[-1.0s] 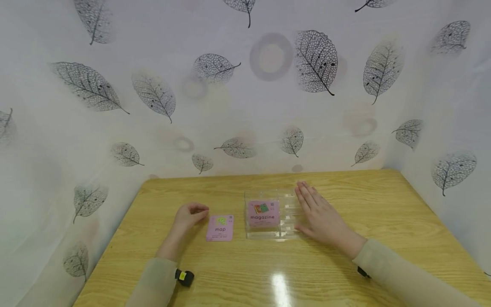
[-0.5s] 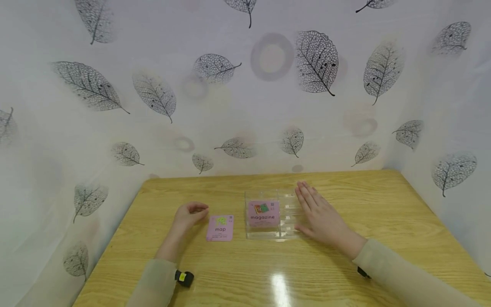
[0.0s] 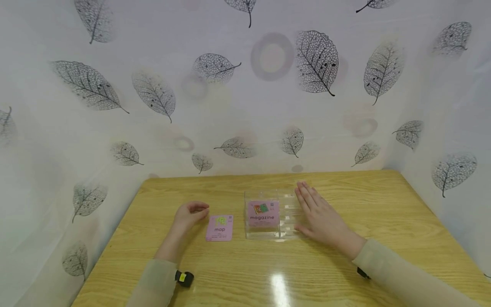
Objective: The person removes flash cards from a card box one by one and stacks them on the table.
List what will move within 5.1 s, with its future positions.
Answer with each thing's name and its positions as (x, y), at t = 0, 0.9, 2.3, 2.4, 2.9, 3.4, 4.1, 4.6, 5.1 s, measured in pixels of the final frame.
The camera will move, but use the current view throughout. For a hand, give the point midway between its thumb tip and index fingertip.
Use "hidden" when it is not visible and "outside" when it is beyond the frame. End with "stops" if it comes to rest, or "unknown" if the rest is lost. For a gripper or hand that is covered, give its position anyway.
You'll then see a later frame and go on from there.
left hand: (208, 210) (214, 209) (227, 206) (229, 206) (233, 206) (237, 205) (242, 205) (246, 205) (247, 206)

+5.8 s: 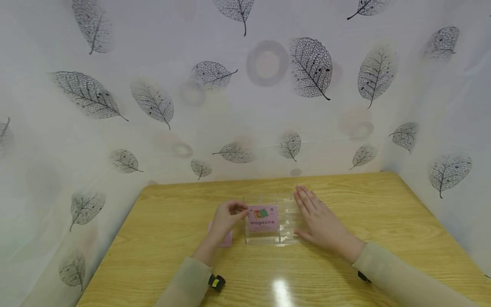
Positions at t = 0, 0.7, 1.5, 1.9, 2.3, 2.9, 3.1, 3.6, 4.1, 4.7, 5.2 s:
pink magazine flash card: (263, 218) (261, 218) (259, 216) (259, 214) (258, 214) (257, 212) (256, 211) (251, 211) (243, 211) (240, 215) (233, 217)
left hand: (248, 211) (247, 210) (245, 207) (244, 206) (244, 205) (243, 204) (242, 203) (236, 202) (230, 202) (225, 205) (219, 208)

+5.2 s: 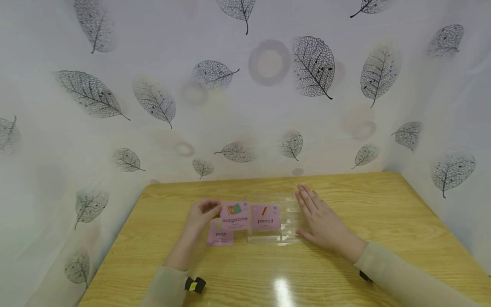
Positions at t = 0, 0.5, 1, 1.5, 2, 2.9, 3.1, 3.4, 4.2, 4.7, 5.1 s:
pink magazine flash card: (235, 216) (227, 218) (221, 221) (217, 223) (217, 226) (219, 229) (219, 229) (219, 229) (219, 229) stops
left hand: (221, 206) (213, 209) (206, 211) (203, 213) (204, 217) stops

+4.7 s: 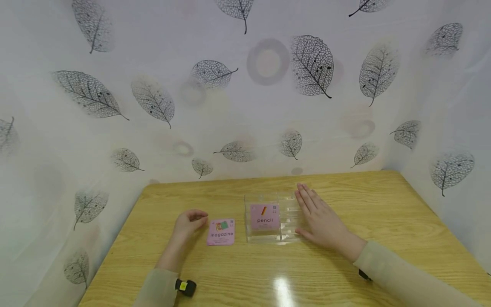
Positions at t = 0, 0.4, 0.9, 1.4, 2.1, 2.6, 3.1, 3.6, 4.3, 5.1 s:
left hand: (206, 218) (206, 217) (208, 215) (211, 214) (217, 211) (222, 211) (228, 211) (235, 210) (240, 209) (245, 209)

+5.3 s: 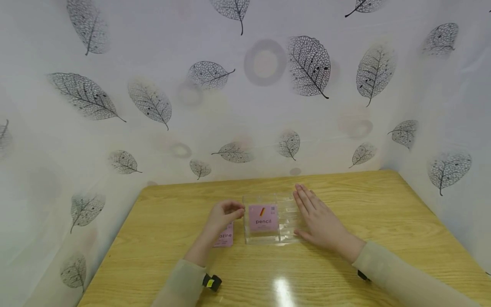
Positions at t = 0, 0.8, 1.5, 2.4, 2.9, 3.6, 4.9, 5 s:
pink pencil flash card: (263, 217) (263, 217) (264, 217) (262, 217) (259, 215) (256, 211) (245, 207) (244, 207)
left hand: (244, 210) (246, 207) (250, 209) (249, 208) (246, 205) (243, 204) (230, 199) (229, 199)

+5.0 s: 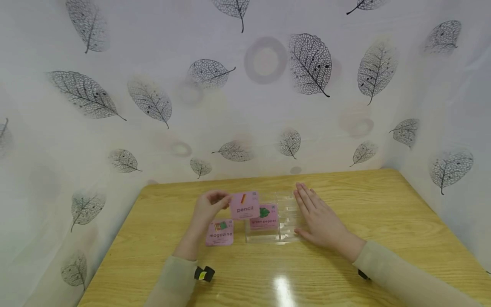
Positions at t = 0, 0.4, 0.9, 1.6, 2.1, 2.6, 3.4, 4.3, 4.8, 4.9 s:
pink pencil flash card: (245, 206) (240, 206) (236, 208) (230, 211) (225, 215) (221, 220) (217, 226) stops
left hand: (230, 197) (225, 198) (221, 200) (215, 203) (211, 206) (206, 209) (203, 216) (205, 220) stops

